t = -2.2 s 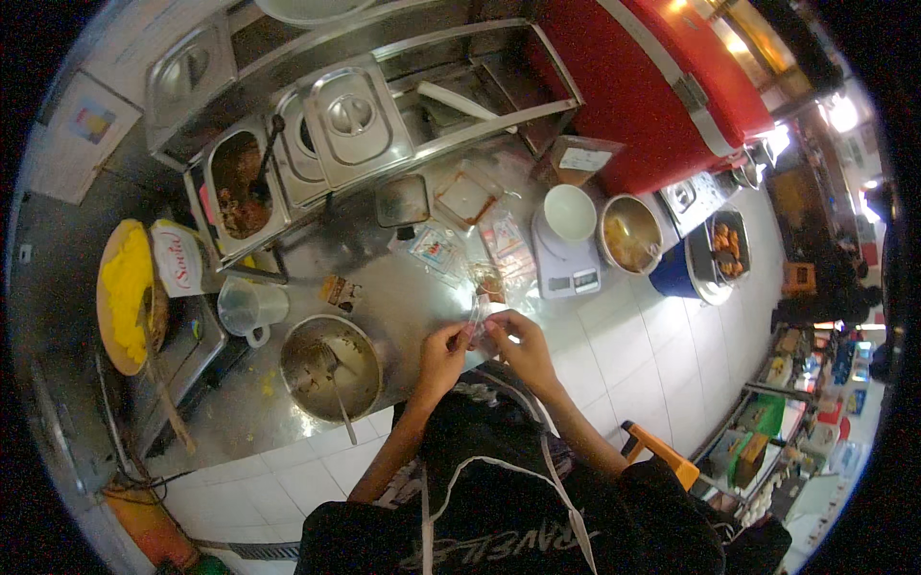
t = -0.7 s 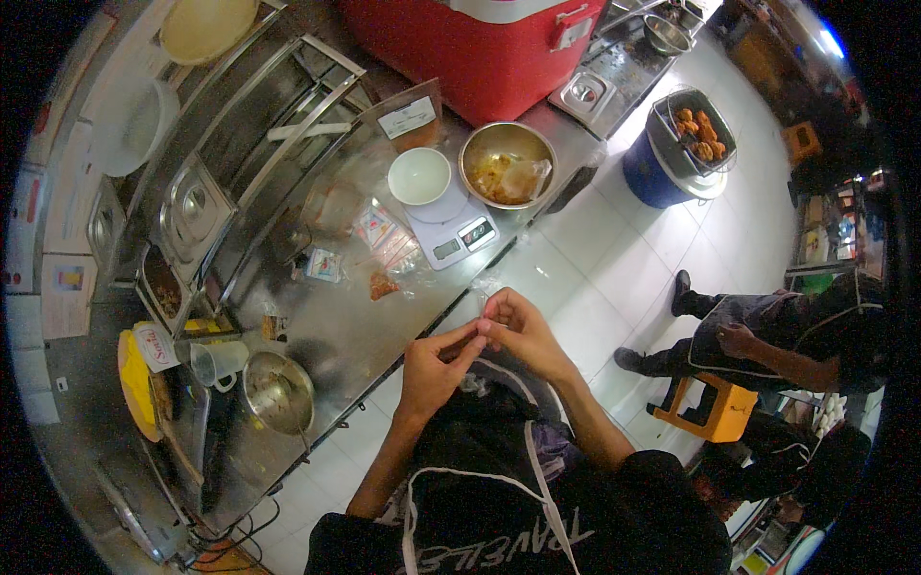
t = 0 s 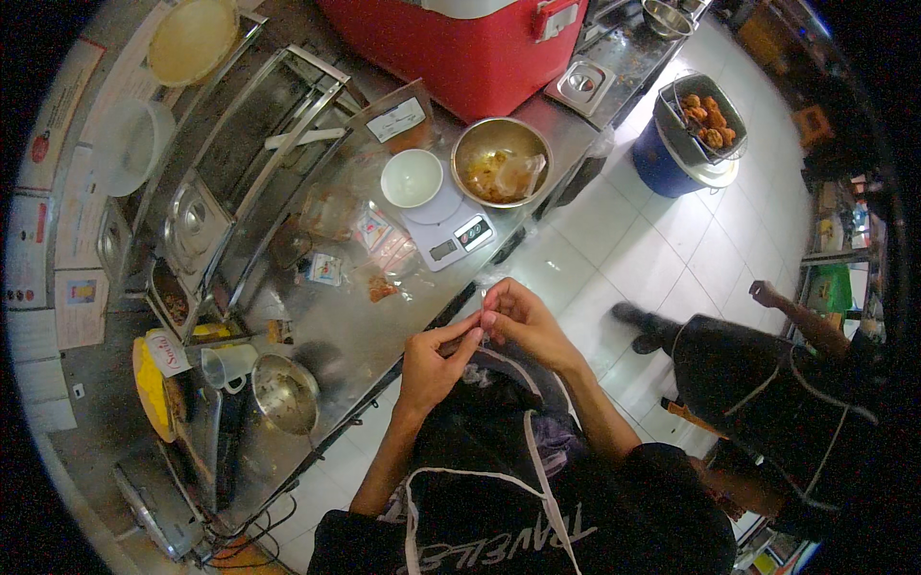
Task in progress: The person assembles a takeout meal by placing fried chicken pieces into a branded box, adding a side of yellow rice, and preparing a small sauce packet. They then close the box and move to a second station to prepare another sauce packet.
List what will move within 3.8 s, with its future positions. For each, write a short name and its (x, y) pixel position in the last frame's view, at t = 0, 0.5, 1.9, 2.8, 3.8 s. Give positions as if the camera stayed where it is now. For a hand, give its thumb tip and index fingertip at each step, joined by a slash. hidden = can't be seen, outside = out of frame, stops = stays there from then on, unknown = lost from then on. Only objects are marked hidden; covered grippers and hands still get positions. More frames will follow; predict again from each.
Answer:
small clear plastic zip bag: (485, 303) (455, 329) (416, 366) (416, 395) (301, 412)
left hand: (478, 334)/(478, 314) (439, 329)/(435, 310) (406, 361)/(409, 343) (413, 369)/(410, 372) (283, 383)/(287, 370)
right hand: (485, 315)/(486, 305) (460, 312)/(458, 305) (429, 353)/(426, 346) (415, 375)/(415, 372) (306, 390)/(312, 388)

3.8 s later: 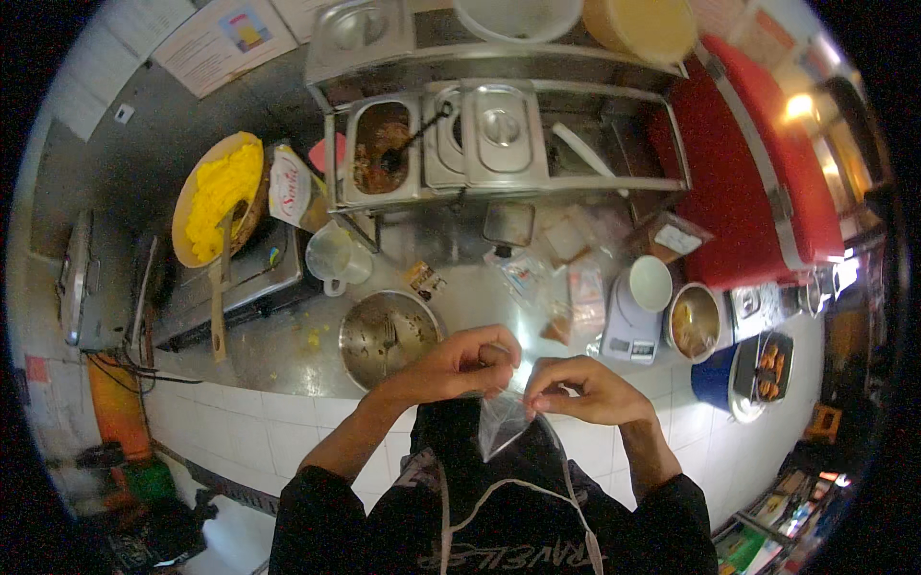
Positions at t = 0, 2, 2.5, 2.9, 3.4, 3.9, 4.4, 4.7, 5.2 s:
small clear plastic zip bag: (502, 418) (348, 287) (340, 274) (338, 267) (332, 237) (344, 197) (358, 168) (362, 164) (369, 161)
small black ladle: (414, 138) (370, 167) (375, 179) (395, 166) (419, 155) (438, 116) (428, 92) (407, 79) (330, 79)
left hand: (509, 380)/(514, 369) (362, 297)/(347, 259) (358, 277)/(340, 246) (355, 269)/(337, 241) (352, 239)/(330, 209) (362, 200)/(341, 171) (374, 166)/(348, 136) (377, 163)/(350, 135) (383, 162)/(356, 138)
right hand: (534, 404)/(533, 404) (406, 174)/(401, 170) (411, 177)/(407, 183) (440, 152)/(432, 167) (480, 136)/(465, 150) (524, 101)/(501, 111) (516, 61)/(490, 80) (475, 46)/(460, 71) (367, 91)/(364, 83)

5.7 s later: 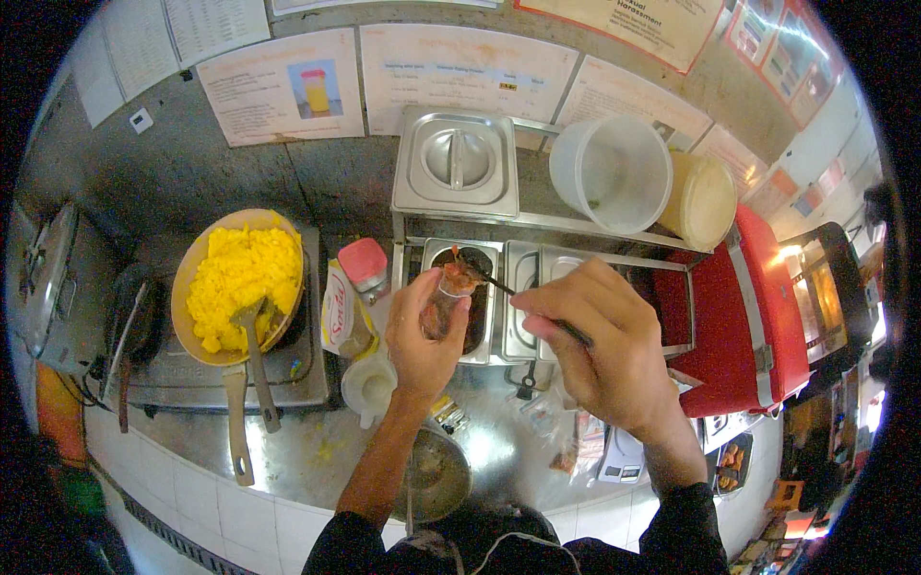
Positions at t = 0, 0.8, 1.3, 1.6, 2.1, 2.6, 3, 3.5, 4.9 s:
small clear plastic zip bag: (445, 305) (446, 296) (449, 302) (446, 302) (425, 305) (439, 308) (437, 311) (442, 313) (479, 308)
small black ladle: (508, 290) (525, 290) (530, 289) (531, 286) (477, 322) (466, 360) stops
left hand: (462, 303)/(432, 271) (464, 292)/(431, 261) (468, 298)/(438, 267) (464, 298)/(436, 268) (442, 305)/(411, 276) (450, 309)/(425, 277) (452, 310)/(425, 276) (452, 312)/(431, 280) (476, 324)/(478, 285)
right hand: (534, 326)/(527, 306) (569, 332)/(561, 307) (570, 330)/(560, 305) (571, 324)/(564, 303) (513, 316)/(514, 303) (500, 285)/(468, 273) (497, 300)/(463, 288) (472, 303)/(471, 294) (504, 305)/(508, 294)

